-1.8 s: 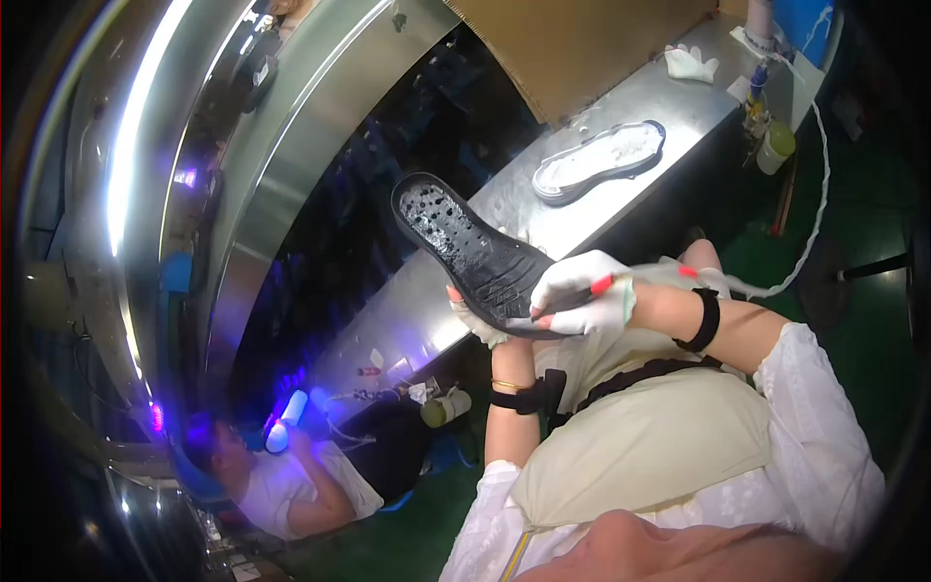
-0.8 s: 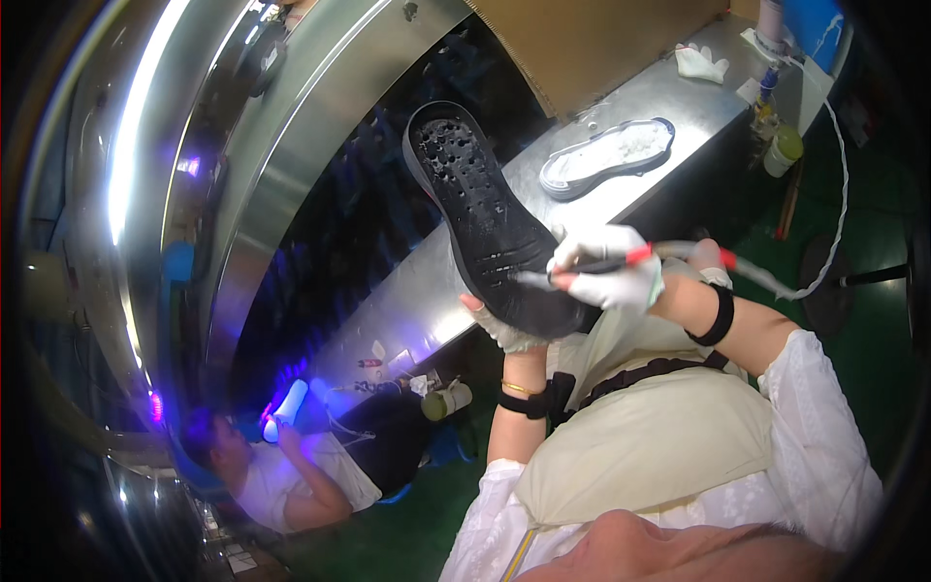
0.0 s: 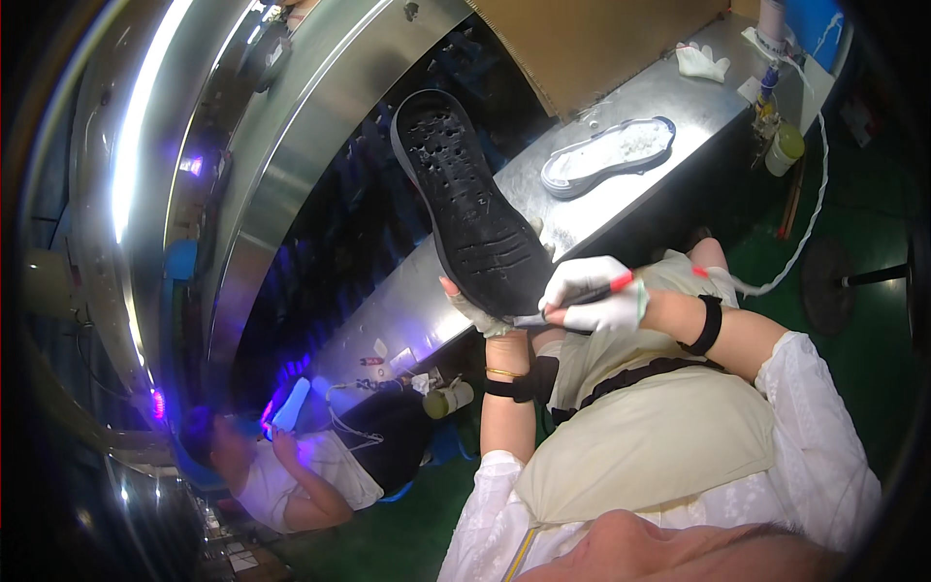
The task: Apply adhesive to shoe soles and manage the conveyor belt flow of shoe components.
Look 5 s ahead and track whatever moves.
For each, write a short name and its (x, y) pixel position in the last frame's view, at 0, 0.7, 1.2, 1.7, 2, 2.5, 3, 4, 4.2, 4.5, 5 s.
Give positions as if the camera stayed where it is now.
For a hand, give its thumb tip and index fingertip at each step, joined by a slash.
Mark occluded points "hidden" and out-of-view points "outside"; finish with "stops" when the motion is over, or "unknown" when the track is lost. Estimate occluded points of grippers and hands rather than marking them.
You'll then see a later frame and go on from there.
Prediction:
black shoe sole: (474, 215) (518, 191) (583, 201) (581, 218) (576, 221) (570, 226) (549, 218) (521, 205) (536, 210) (546, 222) (539, 231)
glue brush with red-taped handle and hose: (573, 301) (585, 282) (597, 268) (615, 242) (621, 236) (636, 122) (634, 165) (624, 251) (588, 238) (590, 126) (579, 196)
left hand: (438, 281)/(483, 218) (454, 245)/(509, 203) (505, 214)/(551, 206) (521, 219)/(549, 219) (523, 221)/(554, 220) (511, 250)/(583, 228) (493, 263)/(552, 228) (470, 250)/(518, 210) (478, 261)/(530, 221) (498, 275)/(561, 228) (491, 277)/(551, 229)
right hand: (560, 314)/(558, 307) (570, 303)/(567, 294) (588, 294)/(582, 283) (611, 268)/(600, 259) (617, 259)/(608, 253) (619, 127)/(621, 120) (613, 175)/(615, 167) (607, 269)/(606, 269) (575, 268)/(566, 256) (569, 136)/(570, 128) (557, 202)/(553, 196)

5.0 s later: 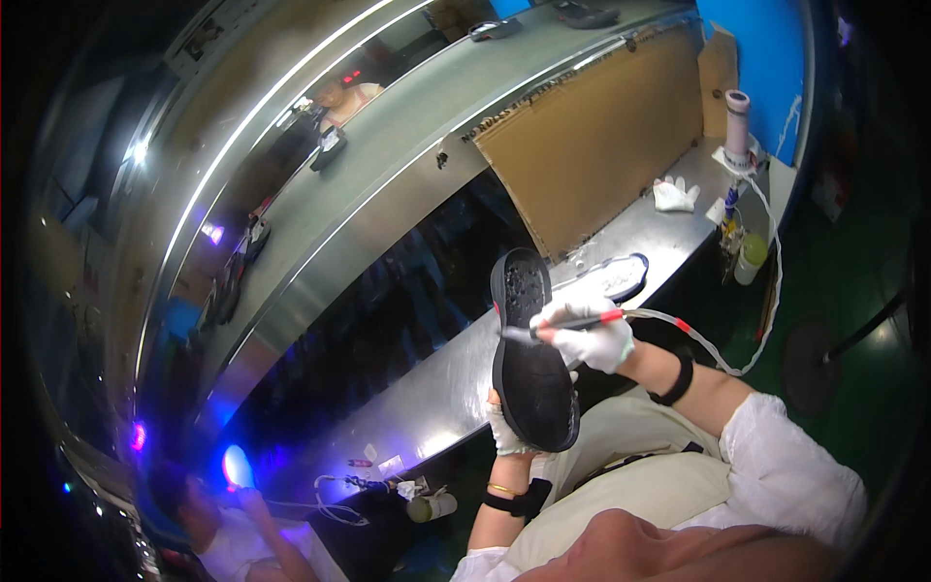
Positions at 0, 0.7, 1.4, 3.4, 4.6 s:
black shoe sole: (531, 354) (465, 82) (465, 82) (465, 82) hidden
black shoe sole: (228, 288) (228, 288) (228, 288) (538, 416) (539, 397)
glue brush with red-taped handle and hose: (564, 326) (652, 288) (610, 306) (587, 354) (532, 343)
left hand: (490, 390)/(540, 353) (395, 127)/(380, 124) (238, 319)/(220, 303) (443, 410)/(488, 364) (472, 400)/(506, 358)
right hand: (547, 331)/(544, 326) (656, 285)/(654, 279) (610, 303)/(610, 296) (581, 360)/(577, 349) (510, 355)/(507, 343)

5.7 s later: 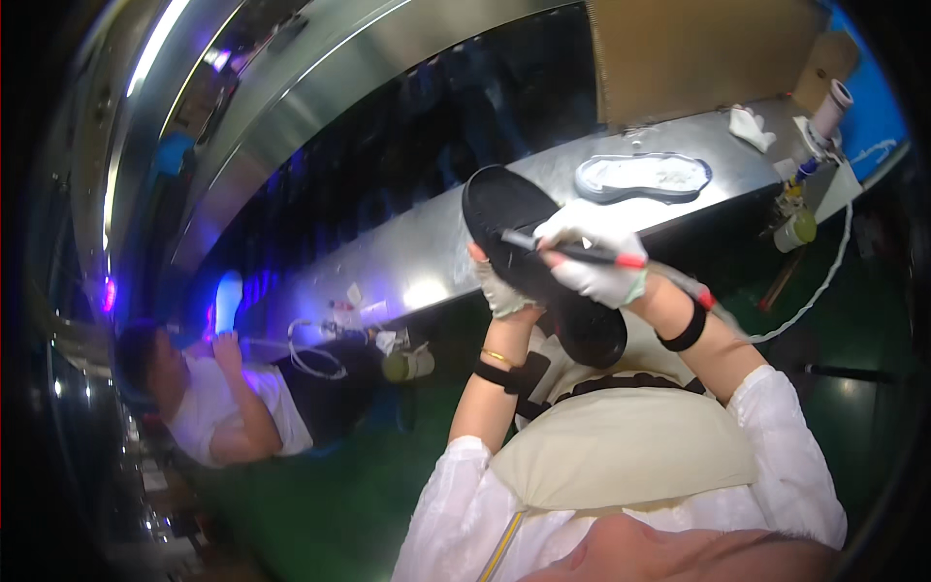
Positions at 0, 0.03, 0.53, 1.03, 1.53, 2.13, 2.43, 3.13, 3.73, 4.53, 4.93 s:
black shoe sole: (544, 266) (540, 269) (531, 267) (538, 280) (536, 267) (505, 230) (492, 224) (493, 199) (556, 204) (548, 211) (541, 210)
glue brush with red-taped handle and hose: (572, 252) (564, 263) (588, 275) (593, 315) (606, 308) (601, 305) (605, 306) (615, 279) (608, 302) (623, 273) (634, 239)
left hand: (458, 253)/(510, 218) (454, 262)/(506, 226) (454, 226)/(505, 194) (460, 238)/(537, 212) (514, 278)/(557, 259) (472, 261)/(531, 210) (458, 255)/(514, 202) (457, 239)/(533, 189) (524, 203)/(575, 211) (536, 197)/(559, 201) (517, 198)/(546, 196)
right hand: (556, 263)/(551, 253) (552, 267)/(546, 258) (565, 288)/(565, 276) (579, 316)/(579, 309) (585, 314)/(585, 304) (583, 309)/(586, 298) (588, 311)/(590, 301) (599, 288)/(602, 273) (592, 318)/(594, 309) (606, 295)/(608, 293) (617, 263)/(616, 256)

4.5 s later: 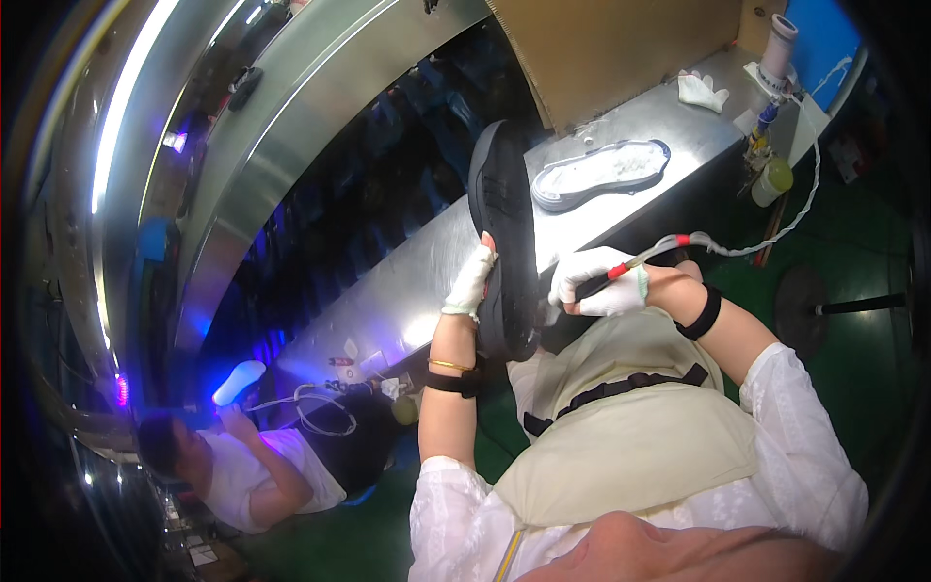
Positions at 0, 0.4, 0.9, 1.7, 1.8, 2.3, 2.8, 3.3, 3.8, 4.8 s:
black shoe sole: (505, 242) (497, 242) (420, 252) (513, 297) (516, 286) (527, 294) (539, 285) (528, 285) (501, 280) (531, 276)
glue brush with red-taped handle and hose: (588, 287) (590, 251) (579, 227) (577, 234) (571, 225) (542, 282) (533, 242) (554, 260) (552, 318) (585, 318)
left hand: (488, 231)/(515, 227) (470, 238)/(501, 227) (416, 254)/(421, 235) (469, 293)/(506, 263) (470, 293)/(498, 263) (476, 286)/(507, 271) (484, 279)/(519, 251) (469, 281)/(508, 265) (447, 284)/(484, 249) (494, 318)/(529, 288)
right hand: (577, 312)/(577, 310) (578, 279)/(575, 272) (567, 247)/(564, 230) (557, 243)/(557, 234) (547, 238)/(548, 228) (532, 287)/(524, 283) (512, 253)/(514, 242) (532, 277)/(530, 263) (537, 321)/(533, 314) (564, 335)/(564, 322)

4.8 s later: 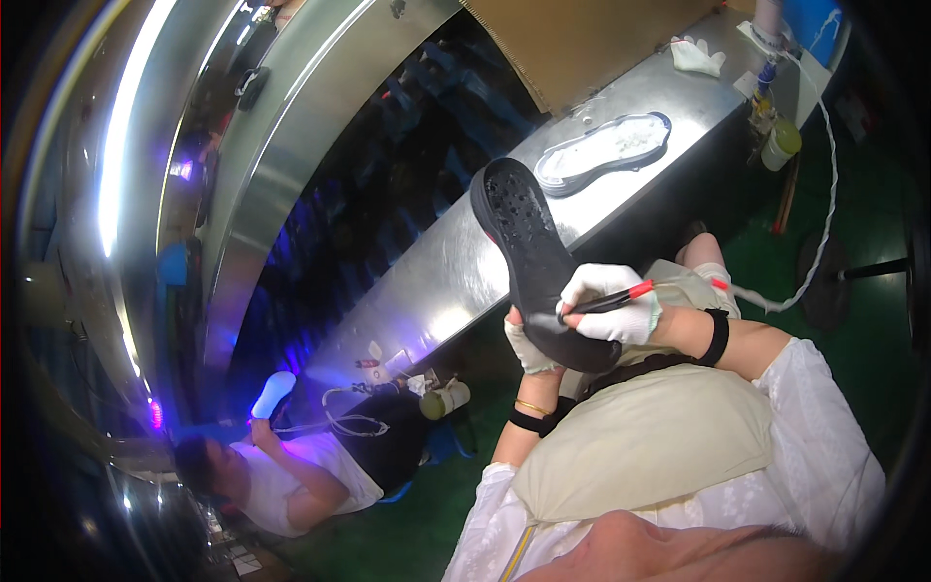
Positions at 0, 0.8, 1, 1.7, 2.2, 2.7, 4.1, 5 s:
black shoe sole: (538, 265) (481, 248) (497, 243) (470, 226) (460, 217) (474, 209) (566, 231) (552, 234)
glue brush with red-taped handle and hose: (594, 304) (567, 312) (575, 253) (572, 313) (577, 288) (583, 278) (606, 255) (615, 163)
left hand: (505, 311)/(538, 277) (460, 294)/(483, 250) (468, 300)/(503, 250) (445, 291)/(478, 232) (439, 290)/(479, 218) (431, 283)/(485, 218) (512, 236)/(540, 227) (494, 261)/(568, 236)
right hand: (573, 323)/(572, 310) (550, 324)/(543, 316) (553, 273)/(552, 260) (551, 326)/(550, 315) (554, 304)/(553, 299) (563, 294)/(561, 287) (596, 285)/(588, 278) (594, 181)/(593, 173)

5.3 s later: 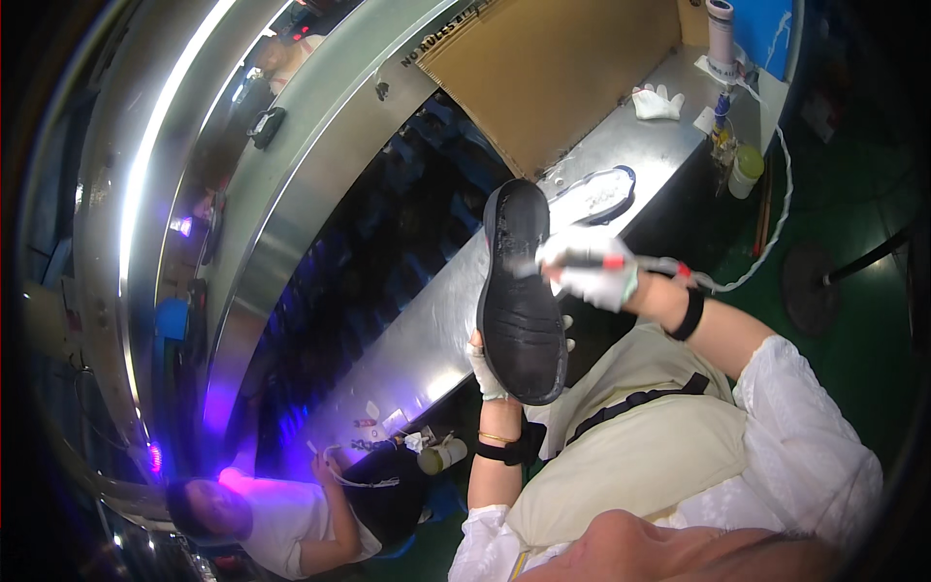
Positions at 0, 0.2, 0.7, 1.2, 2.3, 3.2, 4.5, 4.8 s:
black shoe sole: (521, 291) (510, 295) (508, 290) (490, 286) (491, 299) (510, 244) (465, 172) outside
glue brush with red-taped handle and hose: (572, 260) (581, 283) (579, 243) (585, 302) (564, 361) (672, 210) (668, 221) (661, 234)
left hand: (474, 331)/(534, 293) (465, 336)/(521, 297) (467, 341)/(516, 297) (455, 331)/(495, 295) (455, 348)/(489, 305) (463, 307)/(510, 275) (381, 226)/(439, 182) (342, 23)/(360, 20)
right hand: (553, 278)/(553, 271) (562, 296)/(560, 293) (568, 251)/(565, 252) (576, 309)/(573, 312) (554, 378)/(546, 367) (689, 195)/(675, 193) (681, 214)/(671, 209) (677, 224)/(668, 218)

